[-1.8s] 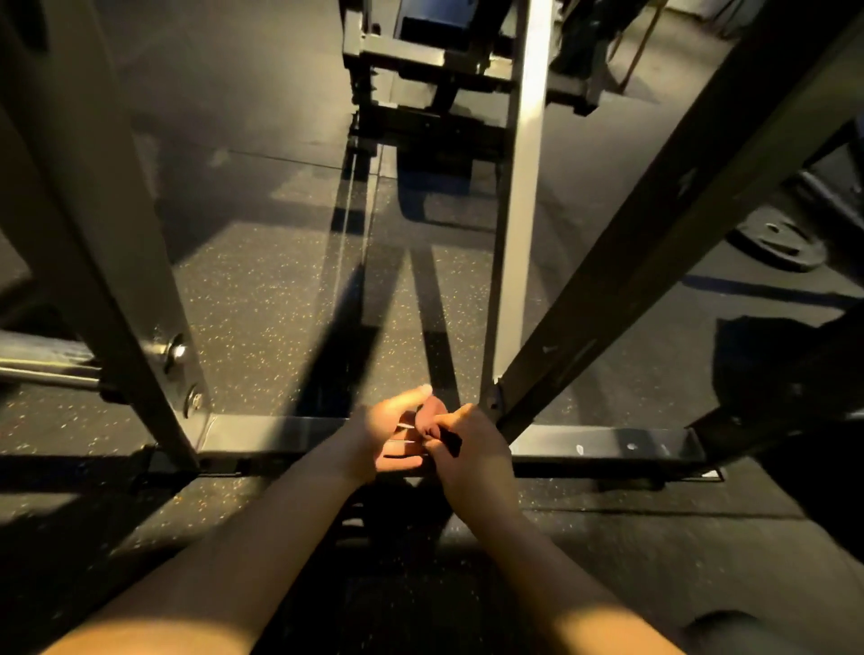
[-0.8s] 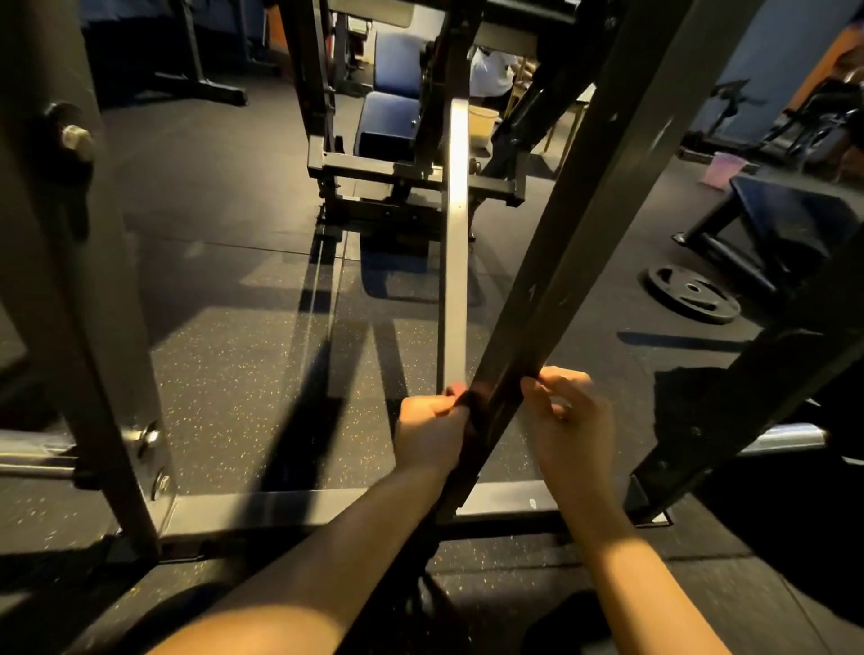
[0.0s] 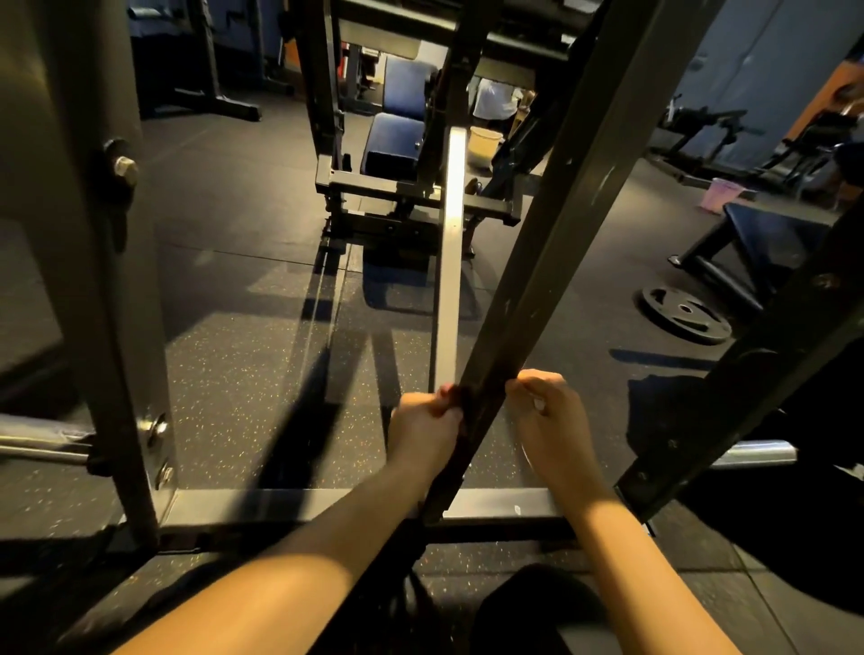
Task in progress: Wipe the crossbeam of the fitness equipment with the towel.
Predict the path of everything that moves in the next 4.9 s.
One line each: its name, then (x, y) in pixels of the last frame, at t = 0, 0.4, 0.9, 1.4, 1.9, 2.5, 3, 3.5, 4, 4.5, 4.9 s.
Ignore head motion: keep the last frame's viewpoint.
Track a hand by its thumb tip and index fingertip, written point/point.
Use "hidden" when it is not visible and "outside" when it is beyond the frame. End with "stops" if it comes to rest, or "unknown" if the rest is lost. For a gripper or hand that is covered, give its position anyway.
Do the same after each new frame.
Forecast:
small reddish-brown towel: (450, 400) (465, 363) (482, 319) (498, 276) (566, 120) (596, 49) outside outside outside outside outside
left hand: (454, 407)/(461, 407) (471, 369)/(478, 372) (488, 327)/(494, 320) (506, 291)/(513, 288) (572, 135)/(602, 127) (602, 88)/(617, 70) (630, 18)/outside outside outside outside unknown
right hand: (512, 379)/(502, 394) (565, 295)/(549, 302) (570, 299)/(556, 292) (571, 295)/(555, 289) (640, 174)/(625, 165) (649, 146)/(643, 151) outside outside outside unknown

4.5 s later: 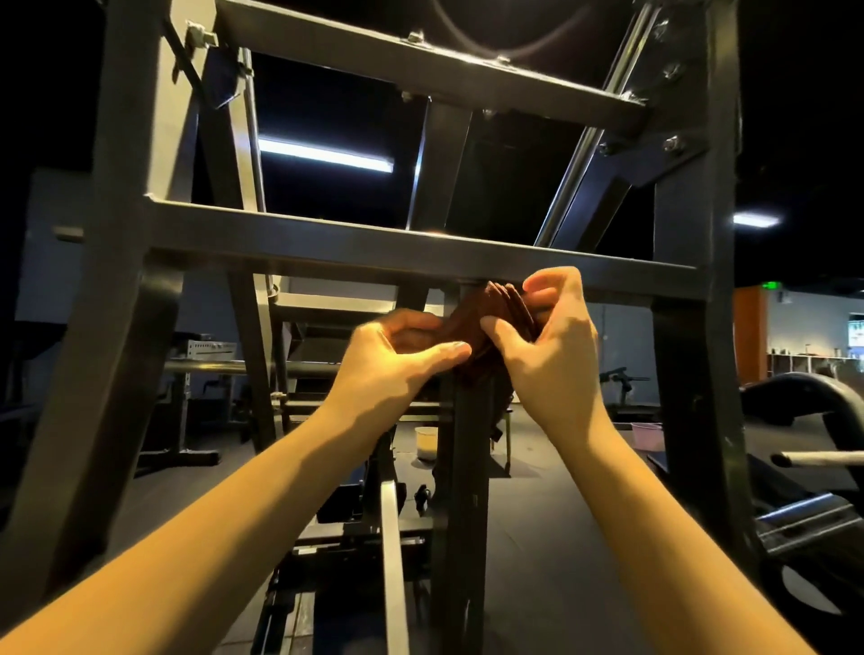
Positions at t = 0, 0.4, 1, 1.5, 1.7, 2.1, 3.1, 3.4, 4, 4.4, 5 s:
small reddish-brown towel: (486, 324) (474, 326) (476, 402) (484, 492) (481, 370) (485, 493) outside outside outside outside outside
left hand: (470, 342)/(448, 317) (449, 371)/(456, 336) (420, 420)/(433, 411) (427, 456)/(435, 444) (434, 466)/(441, 449) (438, 506)/(435, 479) (443, 585)/(444, 579) (440, 579)/(441, 580) outside/(450, 653) outside outside
right hand: (489, 309)/(525, 285) (440, 333)/(484, 301) (447, 424)/(481, 379) (480, 526)/(474, 474) (483, 396)/(493, 349) (489, 523)/(477, 481) outside outside outside outside outside

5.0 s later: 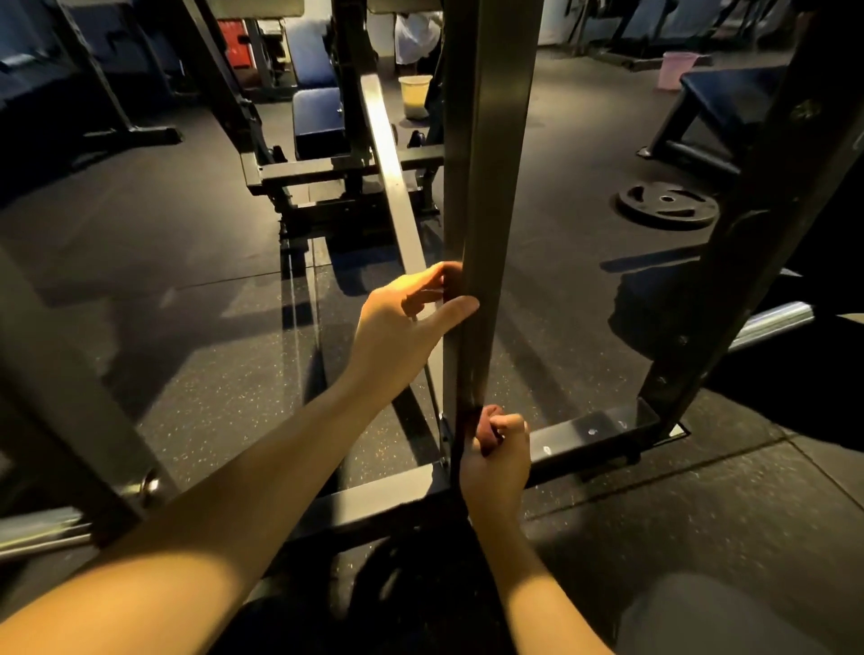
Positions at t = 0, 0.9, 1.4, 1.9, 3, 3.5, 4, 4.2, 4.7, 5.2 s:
small reddish-brown towel: (487, 427) (476, 453) (475, 483) (497, 368) (570, 413) (623, 413) (589, 424) (634, 413) (624, 415) (589, 424)
left hand: (471, 300)/(463, 273) (466, 321)/(456, 293) (466, 373)/(458, 343) (455, 359)/(457, 356) (527, 409)/(503, 395) (530, 464)/(500, 452) (520, 461)/(501, 465) (519, 466)/(501, 471) (516, 463)/(501, 469) (512, 464)/(499, 464)
right hand: (468, 435)/(481, 424) (459, 455)/(468, 448) (472, 459)/(465, 480) (497, 365)/(498, 357) (572, 416)/(571, 414) (626, 428)/(620, 410) (597, 449)/(585, 437) (640, 430)/(633, 418) (632, 438)/(622, 423) (600, 446)/(588, 433)

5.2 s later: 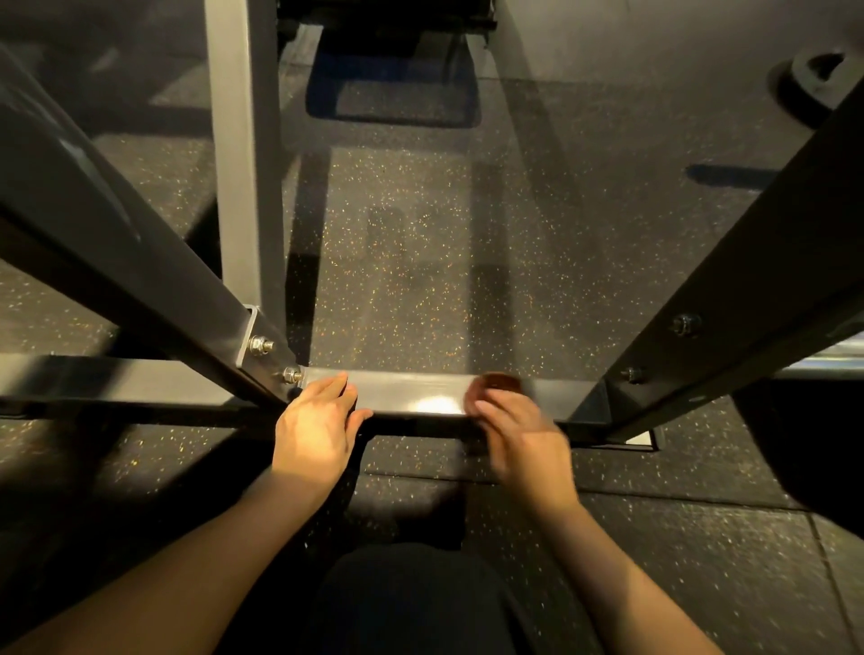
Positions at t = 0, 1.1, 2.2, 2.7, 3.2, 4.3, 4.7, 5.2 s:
small reddish-brown towel: (493, 393) (390, 395) (162, 273) (132, 271) outside hidden hidden hidden
left hand: (359, 405)/(346, 398) (317, 430)/(313, 398) outside unknown
right hand: (492, 428)/(484, 404) (393, 392)/(387, 380) (163, 256)/(171, 201) (142, 250)/(109, 245) outside unknown

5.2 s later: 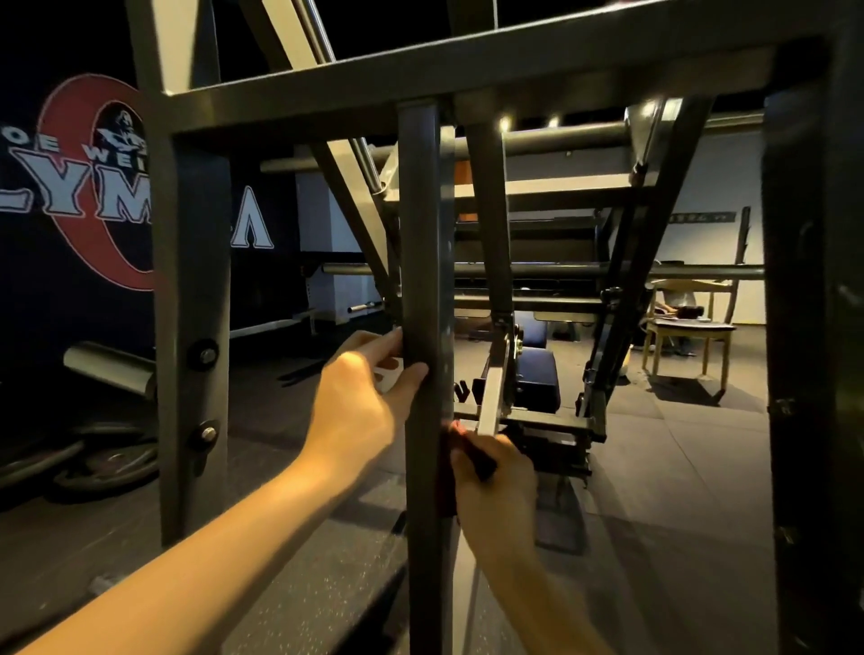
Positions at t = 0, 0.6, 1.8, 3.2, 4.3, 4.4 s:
small reddish-brown towel: (462, 459) (454, 377) (462, 279) (490, 243) (775, 119) (779, 166)
left hand: (422, 365)/(412, 330) (419, 356)/(425, 338) (424, 331)/(421, 293) (462, 246)/(438, 207) (774, 119)/(766, 100) (781, 175)/(789, 151)
right hand: (453, 446)/(453, 432) (453, 364)/(448, 347) (459, 271)/(455, 256) (499, 223)/(512, 194) outside outside/(863, 223)

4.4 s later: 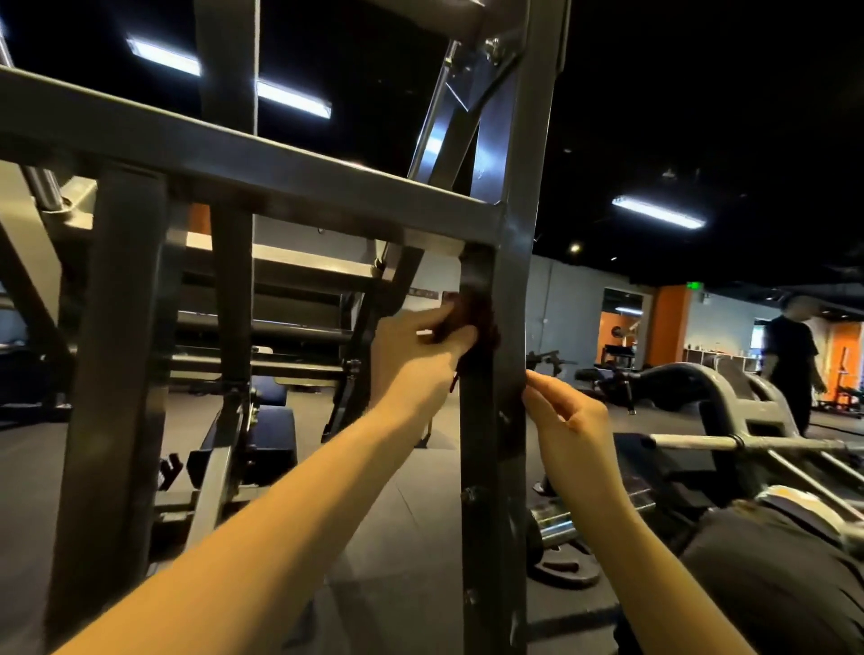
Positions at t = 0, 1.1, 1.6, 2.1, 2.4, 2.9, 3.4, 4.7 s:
small reddish-brown towel: (470, 324) (448, 423) (466, 410) (469, 394) (470, 454) (474, 559) (464, 650) outside
left hand: (471, 330)/(475, 316) (443, 400)/(443, 381) (469, 409)/(470, 375) (467, 383)/(472, 369) (454, 429)/(465, 416) (465, 563)/(467, 545) (458, 653)/(463, 633) outside
right hand: (526, 386)/(510, 373) (513, 404)/(512, 374) (513, 401)/(511, 372) (515, 404)/(513, 380) (518, 420)/(520, 380) (535, 554)/(526, 515) outside/(511, 638) outside

